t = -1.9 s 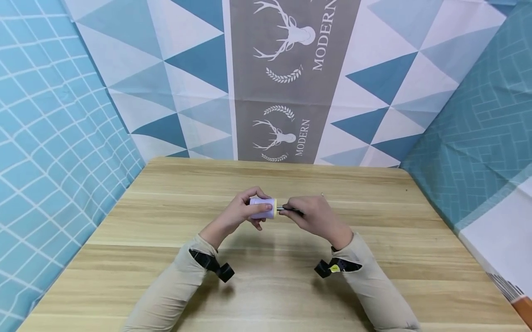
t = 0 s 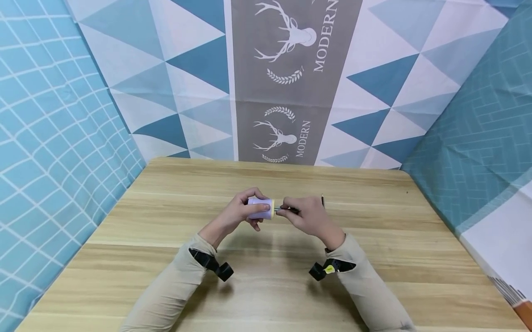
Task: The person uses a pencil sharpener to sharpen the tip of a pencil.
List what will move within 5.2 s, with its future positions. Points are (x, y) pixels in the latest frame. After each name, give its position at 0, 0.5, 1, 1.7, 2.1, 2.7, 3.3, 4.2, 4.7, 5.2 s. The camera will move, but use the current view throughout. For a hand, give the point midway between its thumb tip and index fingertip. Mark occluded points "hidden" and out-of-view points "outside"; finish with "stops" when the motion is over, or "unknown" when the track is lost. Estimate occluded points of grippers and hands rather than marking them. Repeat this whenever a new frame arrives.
right hand: (277, 214) (279, 214) (280, 214) (278, 216) (280, 220) (279, 217) (290, 217) stops

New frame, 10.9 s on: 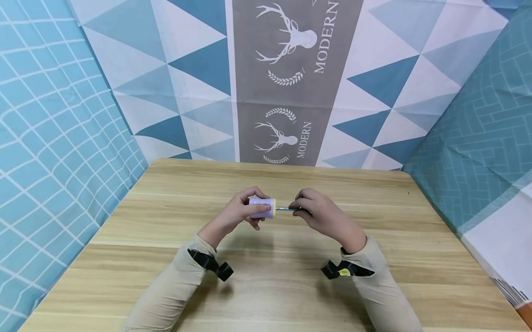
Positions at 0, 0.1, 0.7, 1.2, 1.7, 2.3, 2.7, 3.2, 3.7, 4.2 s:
right hand: (287, 212) (287, 212) (288, 210) (283, 212) (284, 213) (285, 214) (287, 214) (289, 214) (298, 211) (302, 209)

